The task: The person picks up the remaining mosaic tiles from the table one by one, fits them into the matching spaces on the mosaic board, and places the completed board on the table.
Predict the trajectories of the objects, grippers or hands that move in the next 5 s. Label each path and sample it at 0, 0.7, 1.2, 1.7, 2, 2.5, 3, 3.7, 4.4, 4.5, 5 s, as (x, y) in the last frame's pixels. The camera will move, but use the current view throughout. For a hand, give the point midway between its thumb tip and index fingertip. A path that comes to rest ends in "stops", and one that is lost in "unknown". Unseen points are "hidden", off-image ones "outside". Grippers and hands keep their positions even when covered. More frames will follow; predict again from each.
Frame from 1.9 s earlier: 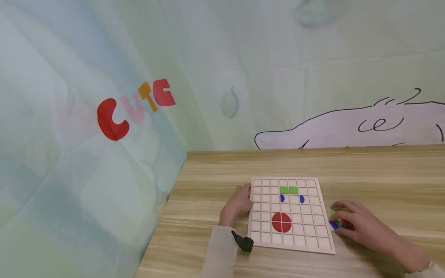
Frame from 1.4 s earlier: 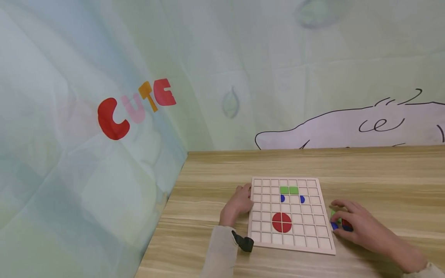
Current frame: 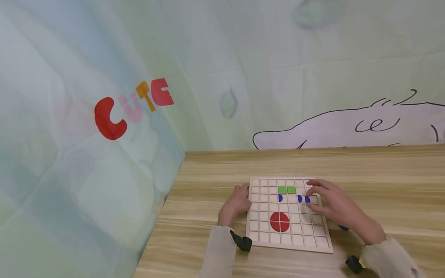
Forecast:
blue semicircle tile: (307, 199) (289, 204) (283, 205) stops
right hand: (297, 202) (279, 206) (273, 206) (272, 206) (272, 206) (272, 206) (272, 206) (283, 200) (307, 198) (310, 198) (325, 201)

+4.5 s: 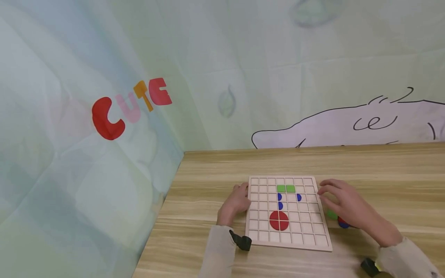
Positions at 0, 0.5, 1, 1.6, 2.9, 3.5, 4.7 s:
red quarter-circle tile: (355, 208) (355, 208) (355, 208) (355, 207) (359, 205) (336, 201) (305, 216)
right hand: (309, 196) (325, 199) (341, 203) (345, 208) (347, 205) (326, 202) (294, 216)

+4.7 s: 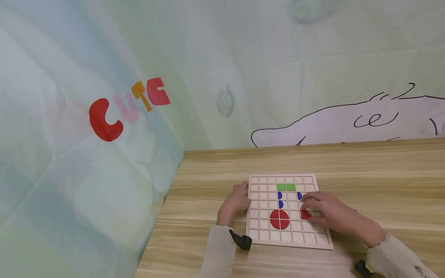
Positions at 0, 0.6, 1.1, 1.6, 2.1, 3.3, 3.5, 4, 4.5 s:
red quarter-circle tile: (356, 222) (356, 222) (356, 222) (356, 222) (356, 222) (356, 220) (354, 216) (333, 208) (311, 207)
right hand: (294, 215) (296, 214) (310, 200) (328, 203) (344, 210) (344, 218) (342, 215) (322, 209) (301, 207)

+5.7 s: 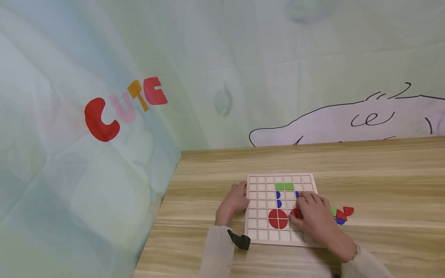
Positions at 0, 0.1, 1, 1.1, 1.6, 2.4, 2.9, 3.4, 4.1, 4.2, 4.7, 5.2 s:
right hand: (284, 212) (284, 212) (284, 214) (283, 213) (283, 214) (324, 208) (334, 213) (336, 212) (337, 213) (336, 213) (338, 213) (329, 211)

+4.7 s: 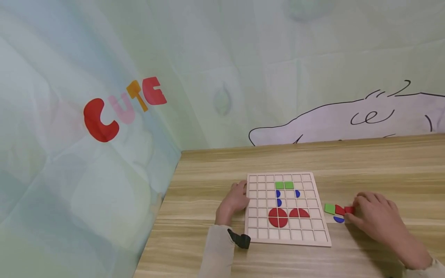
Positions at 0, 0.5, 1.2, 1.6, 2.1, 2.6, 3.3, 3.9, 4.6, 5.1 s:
red quarter-circle tile: (350, 209) (341, 209) (307, 222) (300, 224) (296, 223) stops
right hand: (338, 212) (329, 209) (298, 221) (291, 222) (291, 224) (291, 226) (288, 222) (297, 216) (331, 210) (328, 209)

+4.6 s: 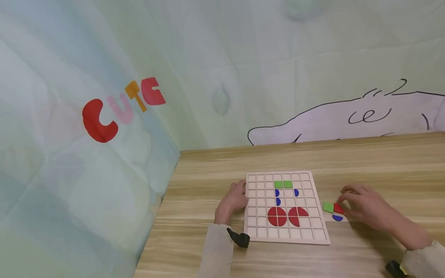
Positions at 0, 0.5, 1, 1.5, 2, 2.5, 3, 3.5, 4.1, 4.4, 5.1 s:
red quarter-circle tile: (338, 208) (337, 208) (340, 207) (328, 210) (312, 220) (304, 221) stops
right hand: (330, 208) (327, 208) (330, 209) (319, 212) (304, 220) (298, 222) (299, 221) (302, 218) (325, 211) (327, 219) (325, 219)

